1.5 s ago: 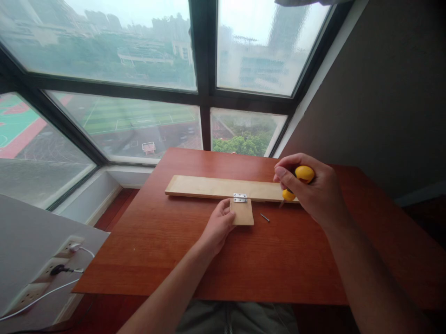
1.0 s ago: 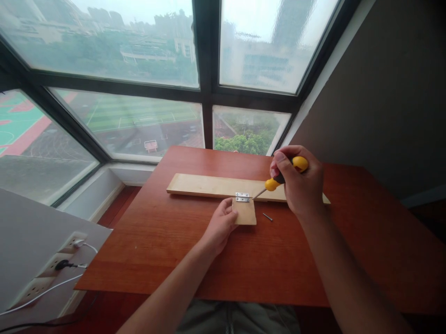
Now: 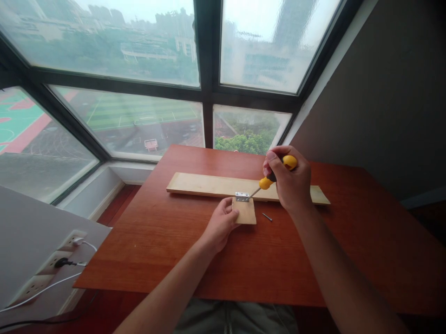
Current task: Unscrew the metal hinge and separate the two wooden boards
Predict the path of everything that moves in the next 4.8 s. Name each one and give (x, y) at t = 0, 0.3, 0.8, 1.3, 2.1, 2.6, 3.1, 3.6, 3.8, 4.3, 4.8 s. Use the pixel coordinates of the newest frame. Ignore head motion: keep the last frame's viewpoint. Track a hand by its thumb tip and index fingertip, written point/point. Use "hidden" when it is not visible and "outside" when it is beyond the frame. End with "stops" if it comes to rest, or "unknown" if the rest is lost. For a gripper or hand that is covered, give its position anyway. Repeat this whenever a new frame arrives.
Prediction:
yellow and black screwdriver: (270, 179) (265, 181) (265, 183) (262, 192) (262, 194) (270, 182) (264, 180) (265, 178) (264, 178) (268, 176) (273, 179)
right hand: (268, 153)/(269, 156) (260, 161)/(260, 161) (258, 161)/(258, 163) (254, 175)/(253, 174) (252, 181)/(253, 180) (270, 159)/(270, 163) (259, 166)/(267, 155) (262, 166)/(266, 161) (269, 175)/(259, 158) (272, 169)/(269, 157) (279, 170)/(279, 166)

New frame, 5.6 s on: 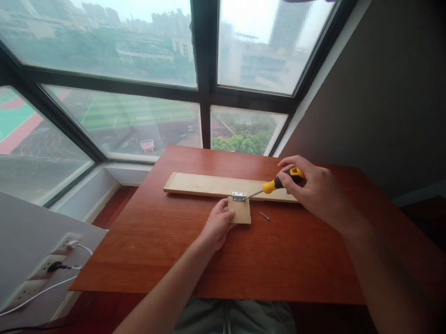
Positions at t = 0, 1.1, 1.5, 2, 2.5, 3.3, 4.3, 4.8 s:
right hand: (281, 175)/(278, 169) (280, 171)/(284, 175) (289, 184)/(279, 169) (287, 181)/(284, 171) (289, 181)/(285, 169) (286, 177)/(283, 168) (283, 174)/(282, 164) (280, 173)/(279, 161)

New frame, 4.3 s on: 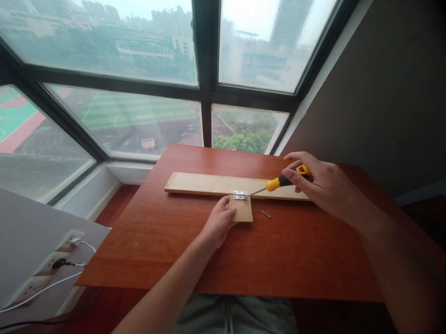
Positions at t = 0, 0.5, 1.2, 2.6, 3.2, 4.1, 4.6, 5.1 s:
yellow and black screwdriver: (277, 183) (274, 181) (275, 180) (270, 178) (266, 176) stops
right hand: (284, 172)/(283, 163) (281, 171)/(281, 160) (282, 178)/(281, 160) (280, 175)/(273, 156) (274, 175)/(267, 152) (275, 171)/(269, 154) (274, 169)/(271, 153) (273, 165)/(274, 152)

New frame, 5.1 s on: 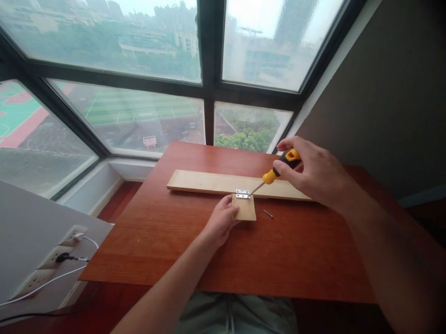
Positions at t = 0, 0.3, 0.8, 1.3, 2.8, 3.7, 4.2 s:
right hand: (278, 163)/(278, 151) (282, 165)/(282, 154) (284, 166)/(283, 156) (287, 168)/(281, 153) (278, 164)/(274, 151) (275, 168)/(280, 148) (278, 166)/(286, 156)

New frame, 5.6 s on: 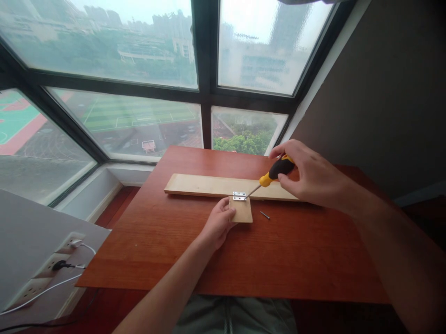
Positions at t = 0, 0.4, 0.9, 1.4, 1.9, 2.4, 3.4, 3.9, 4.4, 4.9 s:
right hand: (279, 174)/(271, 162) (278, 164)/(270, 162) (276, 162)/(266, 159) (276, 167)/(264, 154) (277, 168)/(268, 152) (277, 165)/(280, 145) (274, 169)/(268, 152) (275, 165)/(270, 158) (272, 163)/(284, 152) (274, 160)/(285, 157)

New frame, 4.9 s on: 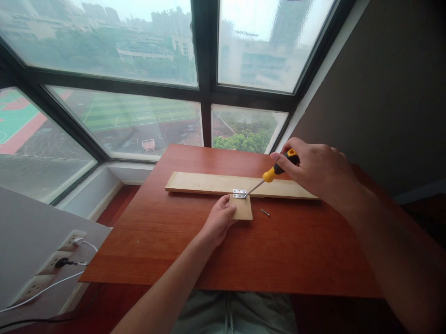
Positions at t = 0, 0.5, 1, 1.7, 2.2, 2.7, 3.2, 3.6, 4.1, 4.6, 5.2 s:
yellow and black screwdriver: (272, 172) (270, 170) (272, 170) (271, 171) (273, 172) (271, 170) (272, 169) (270, 169) (293, 168) (257, 189) (262, 191)
right hand: (274, 157)/(285, 154) (273, 159)/(280, 151) (276, 159)/(280, 147) (278, 164)/(271, 144) (279, 158)/(276, 146) (276, 155)/(283, 152) (277, 159)/(280, 149) (278, 164)/(280, 147) (293, 154)/(292, 144) (246, 193)/(254, 195) (252, 196)/(248, 199)

